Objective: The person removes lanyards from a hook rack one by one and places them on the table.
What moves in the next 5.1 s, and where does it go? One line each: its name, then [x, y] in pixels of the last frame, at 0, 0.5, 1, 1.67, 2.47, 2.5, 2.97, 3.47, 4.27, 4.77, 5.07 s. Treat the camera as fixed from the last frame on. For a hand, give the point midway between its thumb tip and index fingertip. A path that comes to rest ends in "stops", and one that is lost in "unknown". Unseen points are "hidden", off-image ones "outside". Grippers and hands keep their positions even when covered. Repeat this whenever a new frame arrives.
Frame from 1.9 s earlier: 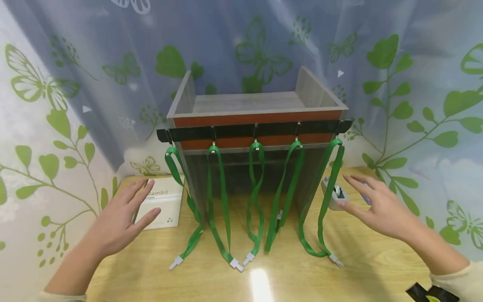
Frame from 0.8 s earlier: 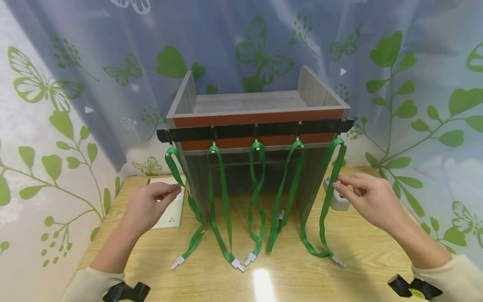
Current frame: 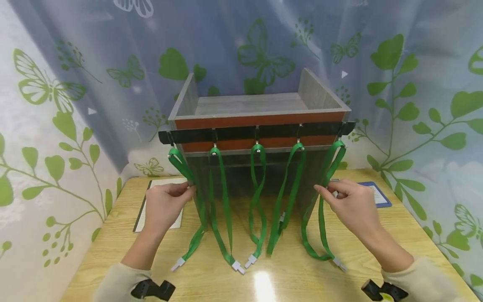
green lanyard with white clip: [321, 200] [324, 198] [334, 187] [342, 182] [365, 190] [365, 191] [366, 200] [361, 211] [349, 228] [348, 234] [347, 237]
right hand: [316, 192] [316, 185] [331, 173] [354, 155] [377, 162] [378, 163] [379, 176] [372, 189] [361, 210] [361, 220] [358, 226]

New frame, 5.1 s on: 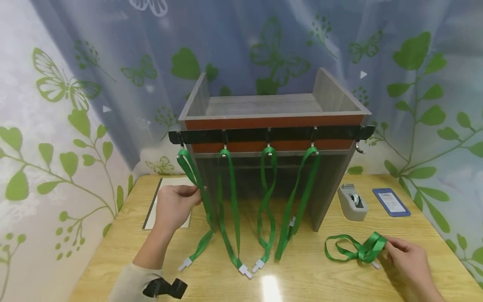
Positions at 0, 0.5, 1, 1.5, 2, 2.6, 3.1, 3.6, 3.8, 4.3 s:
right hand: [373, 235] [372, 234] [377, 224] [372, 212] [358, 206] [336, 201] [315, 202] [299, 202] [293, 204] [290, 208]

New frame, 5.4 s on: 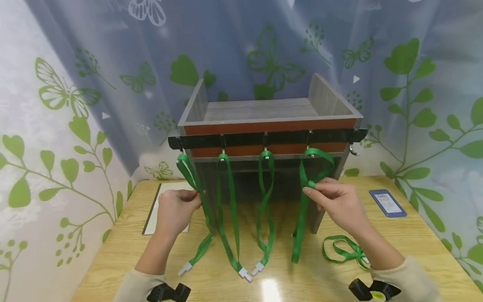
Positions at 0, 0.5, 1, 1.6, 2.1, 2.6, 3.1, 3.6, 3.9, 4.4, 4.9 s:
green lanyard with white clip: [307, 192] [313, 193] [323, 201] [329, 204] [328, 216] [322, 230] [322, 246] [318, 256] [318, 256] [317, 255] [313, 254]
right hand: [306, 194] [318, 186] [328, 170] [339, 173] [334, 193] [325, 208] [321, 219] [314, 235] [311, 241] stops

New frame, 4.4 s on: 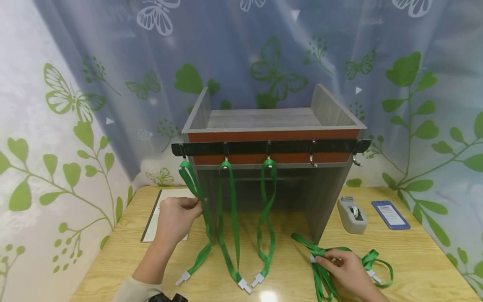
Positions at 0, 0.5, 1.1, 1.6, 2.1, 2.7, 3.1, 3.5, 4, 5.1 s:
green lanyard with white clip: [320, 267] [314, 265] [320, 279] stops
green lanyard with white clip: [266, 216] [266, 216] [266, 216] [266, 216] [266, 216] [267, 214] [268, 212] [268, 201] [272, 183] [277, 206]
right hand: [313, 255] [312, 255] [318, 236] [303, 227] [285, 217] [265, 208] [267, 207] [269, 192] [274, 169] [283, 189]

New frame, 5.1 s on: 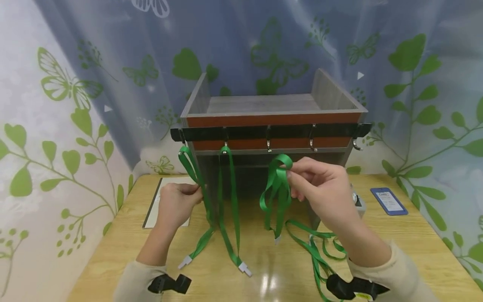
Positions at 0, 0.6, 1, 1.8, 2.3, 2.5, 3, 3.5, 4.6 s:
green lanyard with white clip: [277, 191] [271, 228] [273, 241] [275, 251] [273, 256] [273, 256] [278, 258] stops
right hand: [283, 175] [278, 205] [279, 220] [284, 232] [282, 242] [283, 244] [291, 240] [297, 215] [327, 184]

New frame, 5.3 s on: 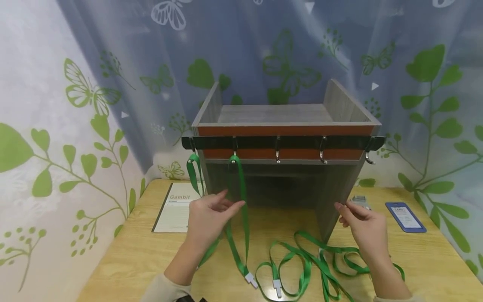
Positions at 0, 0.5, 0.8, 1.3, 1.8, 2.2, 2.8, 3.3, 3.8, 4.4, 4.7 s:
green lanyard with white clip: [241, 221] [241, 221] [240, 216] [236, 208] [222, 190] [226, 200] [223, 221] [230, 238] [234, 252] [236, 259] [236, 262]
left hand: [238, 195] [239, 200] [242, 204] [239, 201] [233, 184] [228, 179] [226, 202] [234, 220] [239, 235] [242, 255] [243, 258]

